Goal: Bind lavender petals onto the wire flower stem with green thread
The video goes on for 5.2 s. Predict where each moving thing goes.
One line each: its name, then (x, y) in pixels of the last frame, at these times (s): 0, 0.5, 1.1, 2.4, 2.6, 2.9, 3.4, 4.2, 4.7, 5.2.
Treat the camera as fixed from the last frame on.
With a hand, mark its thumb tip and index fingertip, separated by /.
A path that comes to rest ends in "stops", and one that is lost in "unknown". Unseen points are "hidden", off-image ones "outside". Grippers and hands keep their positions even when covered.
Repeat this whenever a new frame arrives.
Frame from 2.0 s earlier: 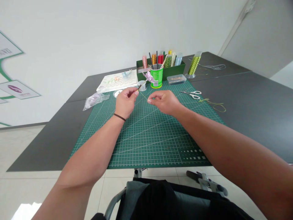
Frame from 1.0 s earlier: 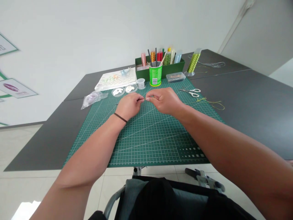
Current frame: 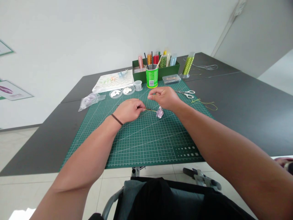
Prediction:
lavender flower on wire stem: (159, 112) (160, 114) (161, 112) (142, 75) (142, 75) (147, 79) (149, 80) (144, 101) (158, 110) (159, 110)
green thread strand: (204, 103) (204, 103) (203, 102) (200, 105) (199, 105) (197, 105) (196, 106) (196, 105) (198, 106) (198, 106)
left hand: (143, 109)/(143, 111) (144, 110)/(143, 113) (144, 109)/(143, 111) (140, 91)/(137, 93) (139, 91)/(137, 94) (139, 94)/(138, 96) (138, 94)/(138, 95) (140, 103)/(142, 104) (143, 107)/(144, 109) (143, 107)/(144, 109)
right hand: (146, 97)/(148, 98) (146, 98)/(147, 99) (148, 98)/(150, 99) (144, 94)/(149, 96) (143, 95)/(148, 97) (142, 97)/(146, 99) (140, 100)/(143, 103) (145, 99)/(144, 102) stops

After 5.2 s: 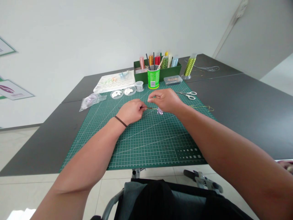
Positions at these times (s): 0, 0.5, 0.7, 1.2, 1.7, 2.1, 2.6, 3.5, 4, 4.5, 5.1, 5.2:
lavender flower on wire stem: (160, 111) (162, 113) (162, 113) (163, 113) (163, 98) (153, 82) (154, 83) (144, 101) (153, 107) (160, 110) (166, 110) (166, 107)
green thread strand: (201, 108) (202, 107) (202, 107) (203, 107) (203, 107) (197, 107) (195, 107) (194, 108) (195, 108) (199, 110) stops
left hand: (144, 108)/(145, 110) (146, 110)/(146, 112) (146, 110)/(146, 112) (146, 108)/(148, 109) (146, 102)/(147, 101) (142, 94)/(141, 94) (141, 96)/(142, 94) (141, 102)/(142, 103) (144, 106)/(145, 107) (145, 108)/(146, 109) (147, 108)/(151, 108) (147, 106)/(150, 107)
right hand: (147, 100)/(148, 101) (149, 101)/(150, 102) (148, 101)/(151, 102) (148, 104)/(153, 104) (147, 102)/(154, 102) (142, 101)/(148, 101) (140, 100)/(146, 101) (145, 101)/(144, 102) (148, 99)/(147, 101) (149, 102)/(150, 102) (148, 102)/(153, 101) (148, 101)/(153, 101)

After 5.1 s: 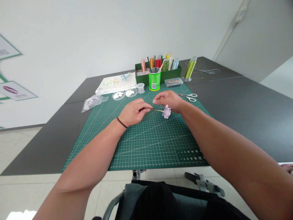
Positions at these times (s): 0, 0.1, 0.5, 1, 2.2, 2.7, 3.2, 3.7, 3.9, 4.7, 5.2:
lavender flower on wire stem: (167, 112) (167, 109) (163, 96) (146, 79) (145, 81) (152, 85) (153, 86) (144, 83) (146, 83) (147, 80) (145, 80)
green thread strand: (199, 111) (199, 111) (199, 110) (196, 110) hidden hidden hidden hidden hidden (194, 114) (194, 114)
left hand: (149, 109)/(152, 109) (149, 108)/(151, 108) (148, 102)/(147, 101) (143, 95)/(139, 95) (143, 99)/(145, 98) (148, 103)/(148, 103) (148, 102)/(149, 102) (144, 98)/(145, 100) (145, 100)/(145, 99) (145, 98)/(147, 97) (148, 98)/(146, 97)
right hand: (149, 103)/(154, 103) (149, 103)/(154, 102) (148, 100)/(154, 101) (146, 96)/(151, 98) (149, 91)/(149, 94) (147, 93)/(148, 96) (145, 93)/(151, 98) (143, 99)/(148, 102) (145, 100)/(149, 100) (145, 97)/(147, 98) (143, 97)/(148, 98)

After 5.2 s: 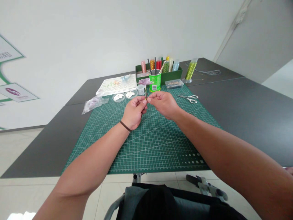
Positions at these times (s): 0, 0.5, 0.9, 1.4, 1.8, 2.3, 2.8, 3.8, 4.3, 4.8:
lavender flower on wire stem: (145, 82) (151, 83) (145, 81) (151, 83) (157, 86) (156, 87) (152, 82) (150, 82) (155, 83) (155, 85)
left hand: (149, 100)/(146, 99) (149, 101)/(145, 100) (147, 100)/(145, 101) (148, 101)/(146, 101) (147, 101)/(147, 100) (147, 102)/(150, 100) (149, 101)/(148, 106) (150, 101)/(147, 103) stops

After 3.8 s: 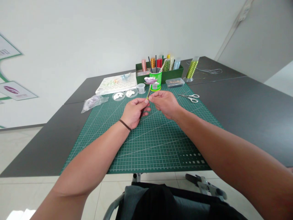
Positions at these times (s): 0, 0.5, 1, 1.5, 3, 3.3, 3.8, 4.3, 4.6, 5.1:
lavender flower on wire stem: (151, 81) (156, 82) (156, 83) (156, 84) (90, 88) (91, 92) (89, 96) (87, 97) (86, 97) (88, 95)
green thread strand: hidden hidden hidden hidden (169, 94) (177, 94) (203, 97) (213, 96) (215, 95) (222, 97)
left hand: (150, 100)/(147, 102) (148, 97)/(147, 102) (147, 98)/(147, 101) (148, 99)/(149, 97) (100, 95)/(101, 93) (100, 98)/(102, 96) (99, 100)/(100, 97) stops
right hand: (146, 97)/(151, 99) (146, 97)/(151, 99) (146, 97)/(151, 98) (144, 97)/(151, 99) (173, 93)/(175, 94) (185, 95)/(188, 97) (207, 96)/(207, 99) (227, 99)/(228, 97) (230, 96)/(227, 96) unknown

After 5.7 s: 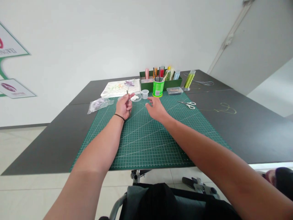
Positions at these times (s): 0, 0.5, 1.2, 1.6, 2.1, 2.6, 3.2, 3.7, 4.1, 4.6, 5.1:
lavender flower on wire stem: (129, 84) (148, 91) (149, 87) (149, 86) (149, 86) (147, 86) (148, 86) (153, 88) (158, 90) (157, 88) (154, 86)
left hand: (129, 95)/(129, 96) (146, 101)/(142, 103) (145, 97)/(143, 101) (146, 97)/(145, 102) (147, 97)/(145, 102) (146, 100)/(144, 101) (148, 100)/(147, 102) (147, 101)/(148, 102) (151, 101)/(149, 101) (148, 101)/(151, 99) (148, 101)/(150, 99)
right hand: (146, 104)/(146, 98) (145, 103)/(145, 105) (146, 101)/(147, 103) (146, 101)/(148, 103) (146, 102)/(148, 104) (146, 102)/(148, 104) (146, 101)/(148, 104) stops

